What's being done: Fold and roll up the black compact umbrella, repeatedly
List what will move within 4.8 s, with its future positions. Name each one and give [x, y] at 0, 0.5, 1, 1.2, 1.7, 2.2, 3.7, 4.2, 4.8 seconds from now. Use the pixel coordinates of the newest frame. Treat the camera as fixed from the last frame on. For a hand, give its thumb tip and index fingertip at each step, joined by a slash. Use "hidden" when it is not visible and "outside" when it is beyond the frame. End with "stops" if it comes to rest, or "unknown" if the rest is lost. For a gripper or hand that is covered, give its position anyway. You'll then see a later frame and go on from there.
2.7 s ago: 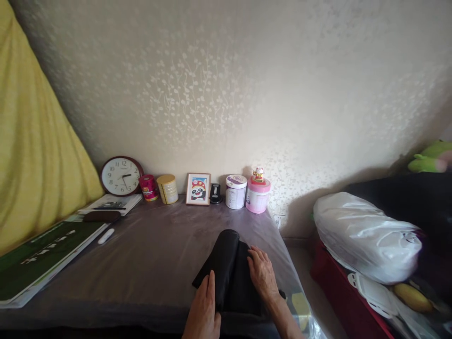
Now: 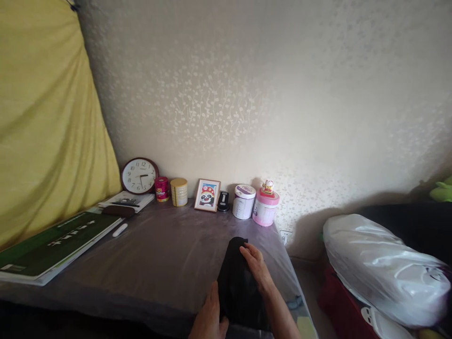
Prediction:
left hand: [222, 324]/[221, 278] [217, 321]/[215, 289] [214, 303]/[228, 282] [213, 303]/[225, 281] [213, 319]/[225, 279] [216, 324]/[223, 280] [218, 315]/[221, 293] [214, 316]/[226, 281] [213, 321]/[224, 280]
right hand: [241, 246]/[239, 246] [228, 252]/[226, 250] [224, 263]/[218, 265] [228, 251]/[221, 252] [261, 247]/[260, 246] [263, 270]/[262, 270] [222, 257]/[218, 261] [224, 270]/[217, 271] [231, 240]/[226, 240]

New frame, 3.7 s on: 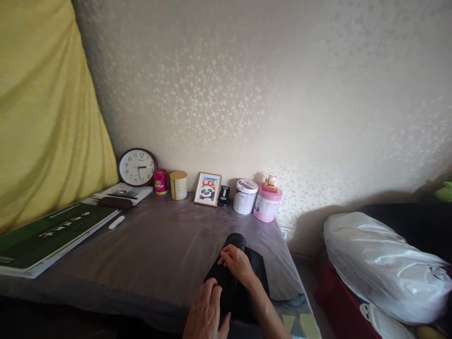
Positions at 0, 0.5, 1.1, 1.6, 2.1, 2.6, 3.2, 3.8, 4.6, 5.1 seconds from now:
left hand: [219, 312]/[222, 289] [215, 312]/[227, 277] [214, 317]/[225, 275] [216, 314]/[221, 272] [217, 309]/[217, 270] [217, 310]/[219, 271] [218, 316]/[222, 277] [214, 311]/[215, 286] [214, 310]/[226, 282] unknown
right hand: [223, 253]/[220, 256] [226, 267]/[219, 266] [232, 236]/[227, 236] [247, 262]/[243, 257] [269, 270]/[266, 269] [257, 256]/[255, 261] [234, 238]/[234, 237] [223, 246]/[219, 249] [228, 248]/[221, 249] [259, 240]/[255, 244]

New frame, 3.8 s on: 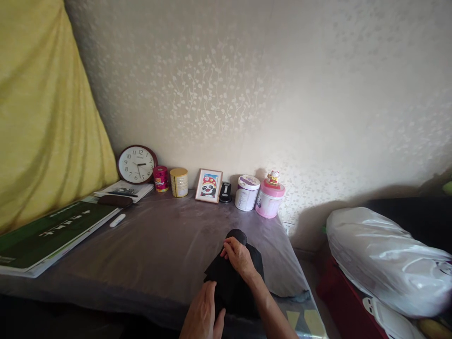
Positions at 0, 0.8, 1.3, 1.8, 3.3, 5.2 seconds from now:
left hand: [218, 307]/[219, 282] [218, 306]/[230, 278] unknown
right hand: [226, 243]/[222, 246] [231, 245]/[224, 246] [262, 237]/[258, 240] [266, 260]/[263, 263] [234, 241]/[234, 238] [265, 257]/[258, 254]

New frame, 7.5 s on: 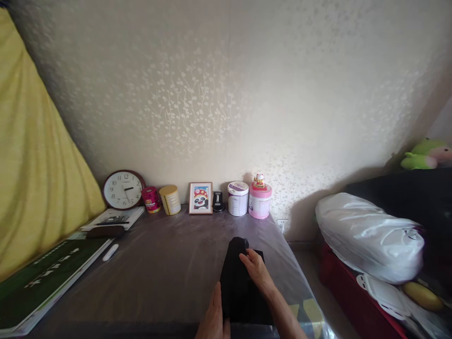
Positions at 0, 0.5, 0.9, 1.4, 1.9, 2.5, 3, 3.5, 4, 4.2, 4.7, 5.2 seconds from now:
right hand: [242, 254]/[241, 255] [228, 256]/[228, 254] [225, 262]/[219, 265] [223, 260]/[218, 265] [245, 241]/[242, 238] [260, 268]/[260, 267] [233, 258]/[233, 254] [220, 263]/[222, 256] [219, 267]/[215, 272] [219, 267]/[215, 271] [224, 264]/[217, 266] [237, 238]/[233, 238]

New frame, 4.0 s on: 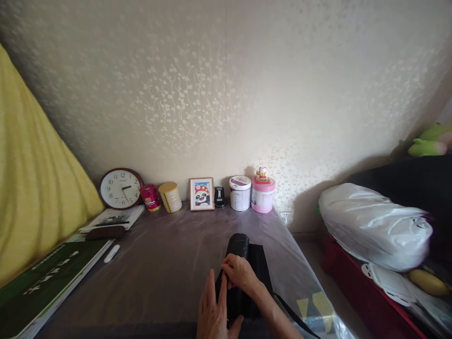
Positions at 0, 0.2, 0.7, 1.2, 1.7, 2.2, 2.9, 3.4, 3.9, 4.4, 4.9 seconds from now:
left hand: [232, 316]/[224, 277] [234, 317]/[226, 280] [230, 319]/[226, 283] [229, 315]/[225, 281] [231, 311]/[225, 279] [229, 320]/[225, 279] [228, 320]/[222, 280] [227, 322]/[220, 276] [224, 326]/[220, 285] [225, 325]/[219, 284] [226, 315]/[220, 282]
right hand: [225, 265]/[222, 270] [225, 265]/[222, 269] [230, 261]/[223, 263] [242, 234]/[237, 234] [271, 258]/[267, 260] [255, 259]/[254, 257] [231, 256]/[230, 250] [226, 262]/[223, 266] [228, 263]/[220, 263] [232, 237]/[227, 238] [265, 252]/[260, 253]

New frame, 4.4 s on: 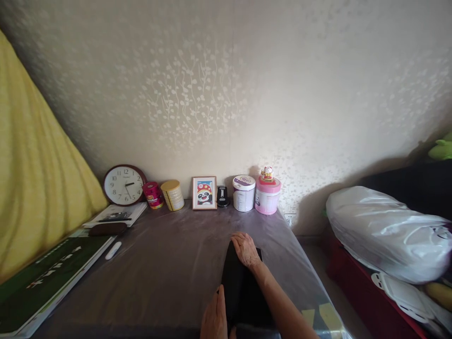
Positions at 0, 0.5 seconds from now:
left hand: [224, 332]/[220, 288] [226, 322]/[220, 286]
right hand: [235, 239]/[229, 240] [268, 257]/[262, 257]

